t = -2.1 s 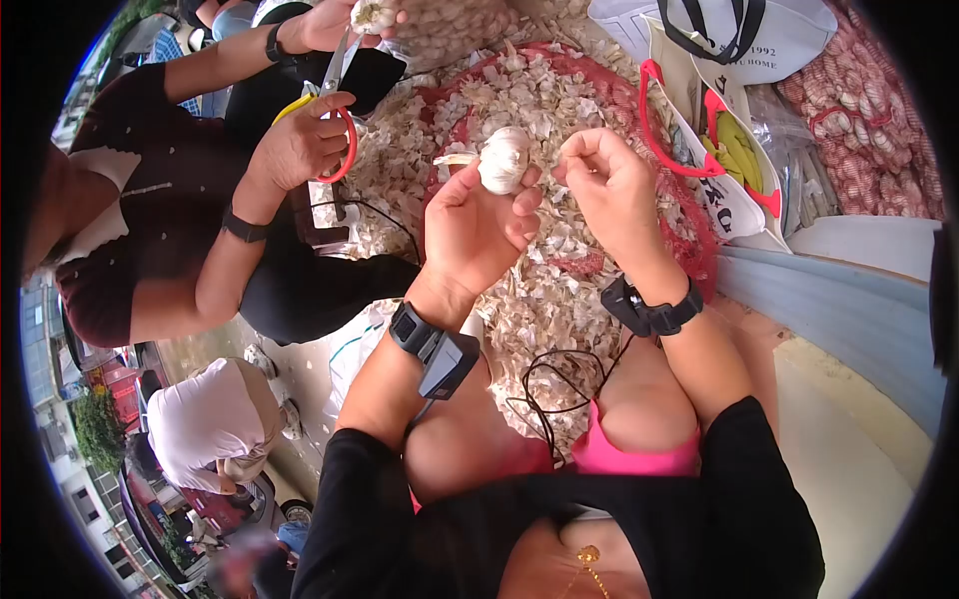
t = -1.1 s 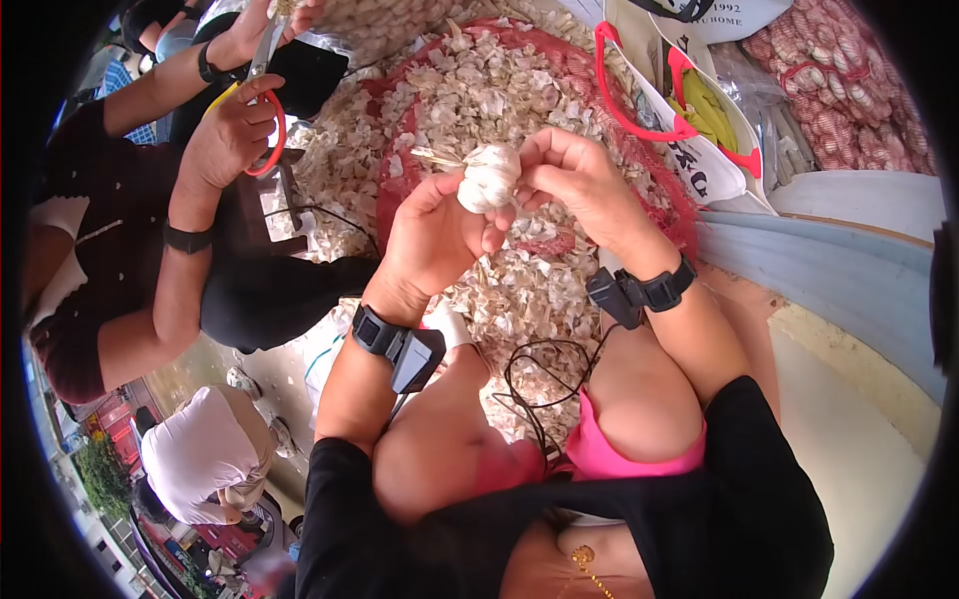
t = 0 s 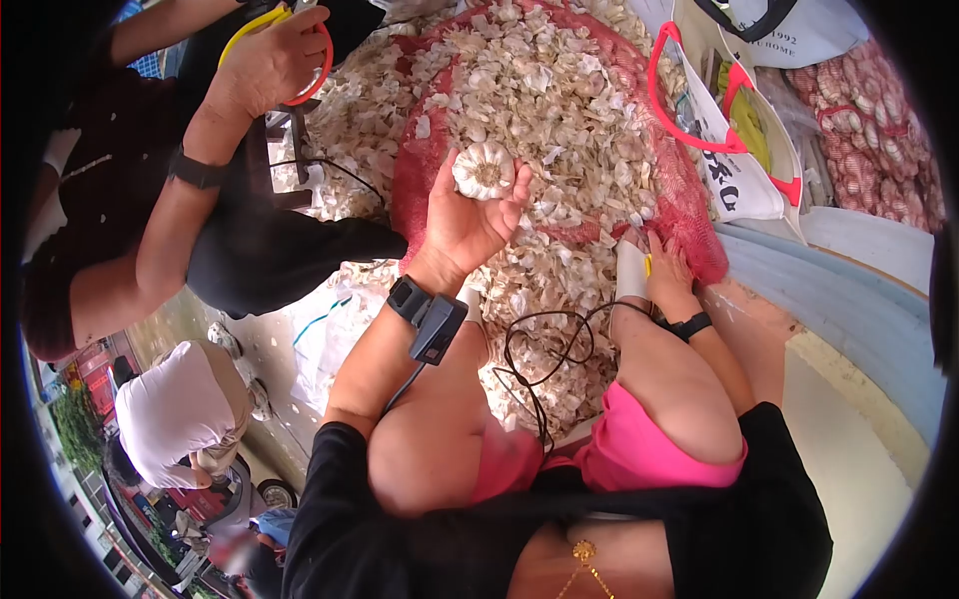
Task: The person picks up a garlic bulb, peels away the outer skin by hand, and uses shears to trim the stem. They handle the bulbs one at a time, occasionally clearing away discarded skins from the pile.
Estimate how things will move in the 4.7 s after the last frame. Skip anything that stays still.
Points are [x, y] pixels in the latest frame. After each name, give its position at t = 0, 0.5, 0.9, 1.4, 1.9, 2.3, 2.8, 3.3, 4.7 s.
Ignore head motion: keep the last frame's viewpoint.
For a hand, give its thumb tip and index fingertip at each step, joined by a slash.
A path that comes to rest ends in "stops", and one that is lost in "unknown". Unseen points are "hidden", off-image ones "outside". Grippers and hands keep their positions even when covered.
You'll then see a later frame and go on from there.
white garlic bulb: [484, 171] [458, 169] [474, 190] [495, 175] [502, 193] [453, 199] [407, 319] hidden hidden
shears with yellow and orange handles: [649, 265] [647, 268] [696, 248] [587, 220] [561, 223] [583, 218] [588, 221] [591, 220] hidden
left hand: [460, 150]/[518, 157] [431, 139]/[472, 147] [474, 135]/[510, 143] [532, 186]/[499, 152] [536, 224]/[487, 172] [445, 177]/[477, 179] [410, 299]/[422, 302] [364, 329]/[377, 326] [536, 322]/[554, 310]
right hand: [657, 269]/[654, 233] [648, 280]/[659, 225] [681, 269]/[665, 231] [567, 259]/[586, 191] [551, 246]/[567, 206] [561, 231]/[581, 220] [572, 235]/[579, 224] [572, 235]/[582, 220] [580, 213]/[585, 190]

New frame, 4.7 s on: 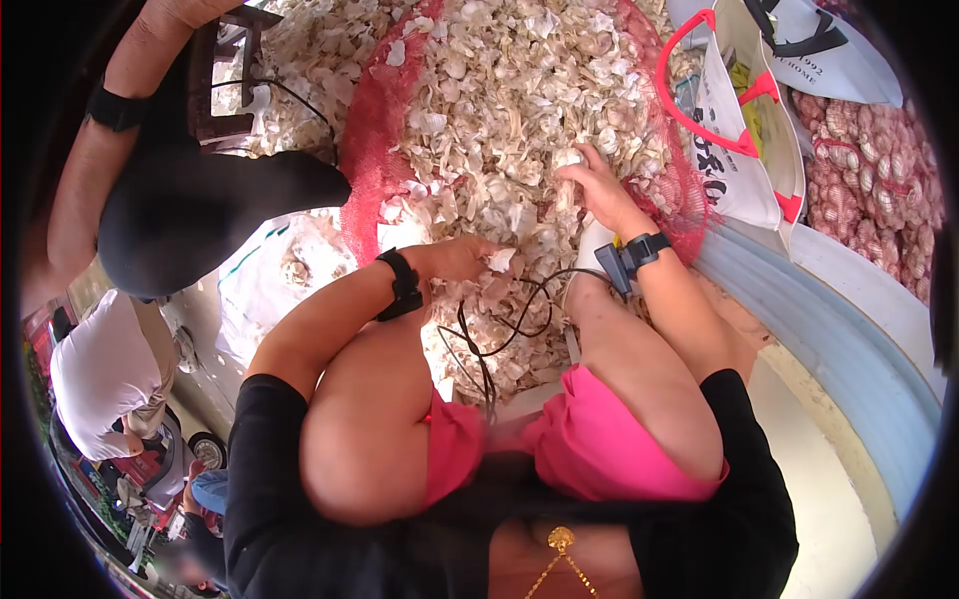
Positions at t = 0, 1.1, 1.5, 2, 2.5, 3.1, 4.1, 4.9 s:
small white garlic bulb: hidden hidden hidden [483, 139] [516, 160] [539, 163] [509, 190] [504, 175]
left hand: [490, 285]/[511, 274] [459, 264]/[472, 239] [421, 210]/[434, 184] [474, 155]/[491, 129] [504, 177]/[517, 173] [532, 165]/[524, 148] [513, 191]/[521, 166] [520, 186]/[522, 170]
right hand: [559, 174]/[565, 150] [537, 265]/[532, 261] [531, 189]/[509, 176] [585, 96]/[564, 106] [502, 184]/[502, 142] [558, 121]/[516, 161] [620, 252]/[639, 234] [626, 313]/[629, 215]

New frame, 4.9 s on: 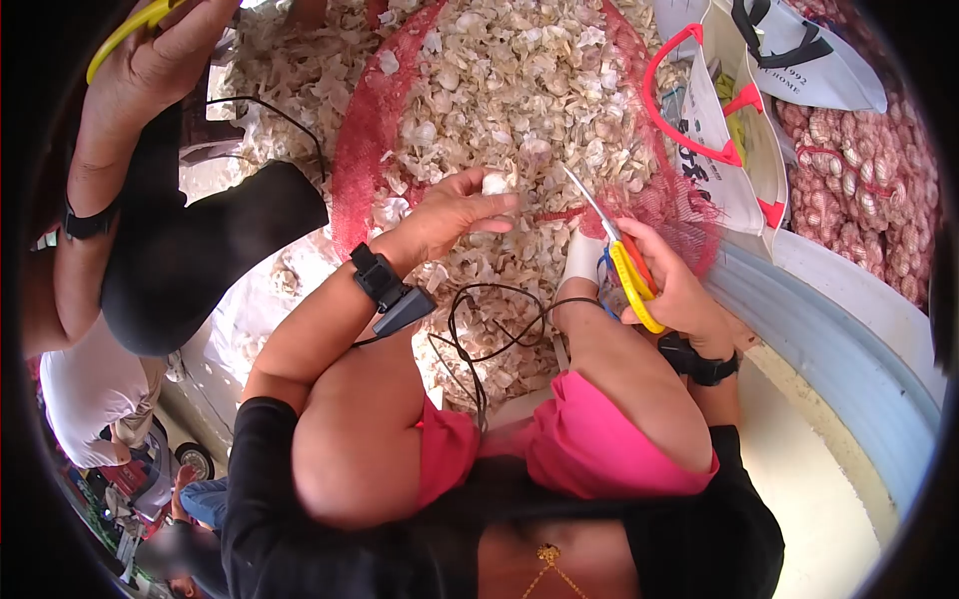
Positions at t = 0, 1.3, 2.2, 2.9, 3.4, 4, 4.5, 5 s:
shears with yellow and orange handles: [617, 246] [614, 231] [565, 181] [548, 208] [552, 213] [622, 247] stops
small white garlic bulb: [496, 186] [491, 224] hidden [483, 209] [489, 212] [471, 227] outside [463, 556]
garlic bulb with pink-tinged skin: hidden hidden [513, 183] [482, 165] [487, 166] [501, 167] hidden [530, 556]
left hand: [512, 196]/[513, 180] [513, 200]/[515, 208] [525, 198]/[533, 175] [484, 162]/[512, 178] [499, 171]/[509, 173] [501, 109]/[544, 152] unknown
right hand: [616, 317]/[617, 224] [602, 242]/[616, 224] [539, 197]/[542, 185] [528, 224]/[546, 186] [539, 217]/[558, 204] [622, 221]/[621, 179] unknown

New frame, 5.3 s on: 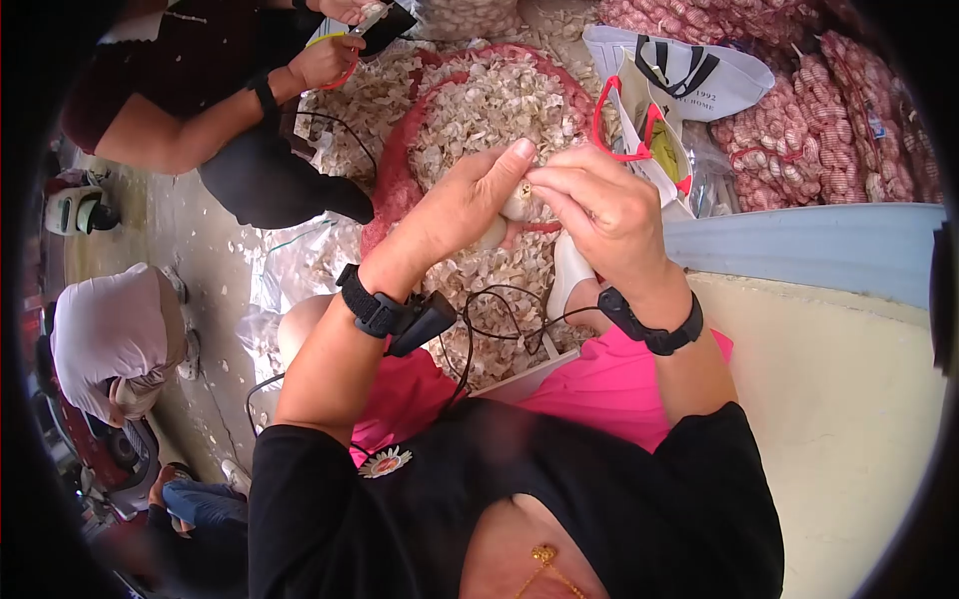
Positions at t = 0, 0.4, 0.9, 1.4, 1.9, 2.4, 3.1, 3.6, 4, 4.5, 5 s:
small white garlic bulb: [489, 231] [507, 228] [505, 208] [492, 216] [497, 217] [501, 214] [495, 213] [504, 218] [499, 205] [498, 203] [503, 212]
garlic bulb with pink-tinged skin: [520, 196] [536, 170] [540, 154] [522, 156] [536, 168] [547, 165] [528, 182] [542, 182] [524, 165] [527, 167] [543, 157]
left hand: [526, 145]/[534, 191] [569, 190]/[544, 177] [542, 140]/[546, 139] [539, 159]/[541, 163] [549, 171]/[545, 177] [552, 172]/[556, 161] [525, 139]/[531, 183] [534, 133]/[557, 186] [505, 112]/[535, 143] [503, 105]/[528, 144] [519, 125]/[533, 129]
right hand: [546, 186]/[542, 172] [563, 175]/[573, 169] [614, 135]/[602, 137] [562, 164]/[557, 139] [569, 162]/[579, 160] [604, 146]/[605, 147] [562, 176]/[561, 167] [590, 145]/[589, 132] [567, 166]/[550, 140] [548, 195]/[534, 130] [535, 182]/[542, 129]

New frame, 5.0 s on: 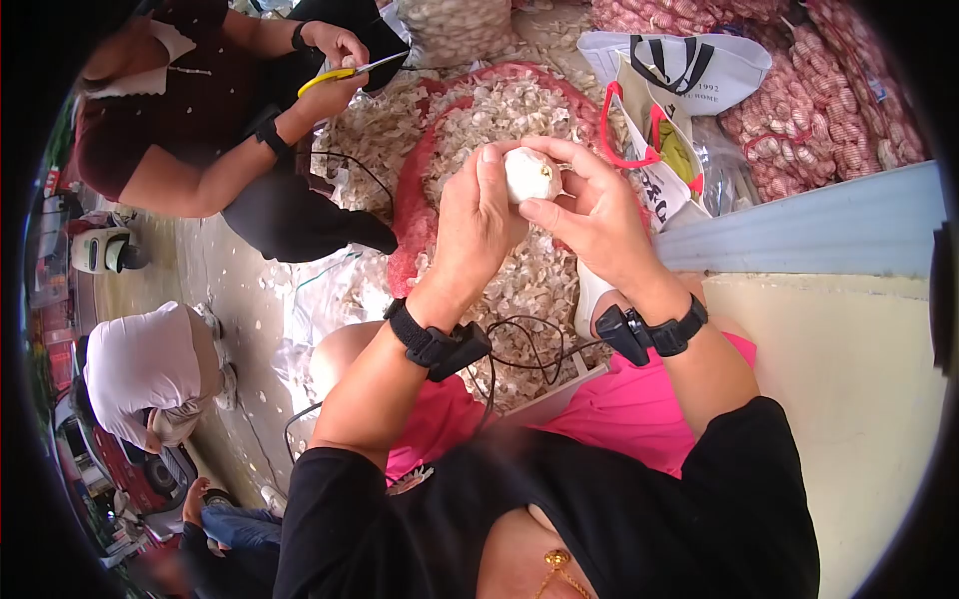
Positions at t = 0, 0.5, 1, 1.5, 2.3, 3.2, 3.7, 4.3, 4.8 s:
small white garlic bulb: [501, 236] [506, 246] [501, 251] [497, 247] [492, 245] [490, 251] [505, 247] [523, 241] [512, 258]
garlic bulb with pink-tinged skin: [532, 177] [555, 152] [546, 165] [544, 170] [561, 151] [542, 172] [532, 174] [541, 167] [535, 178]
left hand: [502, 148]/[521, 150] [497, 142]/[512, 162] [518, 181]/[519, 182] [526, 173]/[524, 177] [520, 162]/[516, 164] [518, 186]/[509, 188] [532, 158]/[524, 181] [510, 139]/[536, 173] [551, 158]/[541, 180]
right hand: [526, 203]/[528, 148] [559, 172]/[553, 126] [545, 188]/[545, 133] [536, 198]/[538, 135] [566, 169]/[559, 119] [538, 195]/[538, 141] [531, 197]/[531, 145] [573, 159]/[543, 134] [558, 187]/[539, 133]

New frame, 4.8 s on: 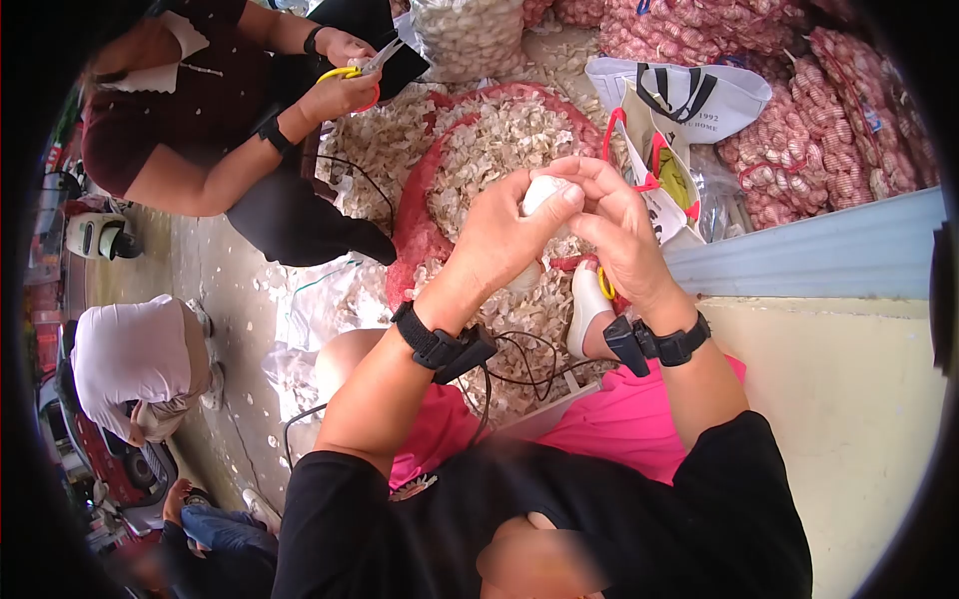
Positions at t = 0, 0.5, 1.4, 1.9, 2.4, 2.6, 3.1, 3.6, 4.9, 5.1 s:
small white garlic bulb: [523, 276] [521, 255] hidden hidden [519, 265] hidden hidden hidden hidden hidden
garlic bulb with pink-tinged skin: [550, 201] [547, 199] [550, 192] [552, 193] [563, 192] [561, 173] [549, 189] [560, 197] [571, 180] [566, 186]
left hand: [568, 183]/[554, 203] [519, 159]/[531, 194] [565, 197]/[533, 210] [526, 161]/[532, 198] [521, 176]/[533, 204] [551, 179]/[531, 191] [550, 190]/[542, 196] [530, 174]/[525, 193] [578, 209]/[532, 200] [566, 198]/[534, 202]
right hand: [572, 211]/[557, 159] [571, 201]/[547, 166] [561, 206]/[550, 165] [557, 208]/[542, 162] [576, 211]/[562, 149] [569, 201]/[570, 147] [557, 210]/[551, 160] [555, 207]/[542, 166] [598, 169]/[561, 151] [586, 175]/[557, 155]

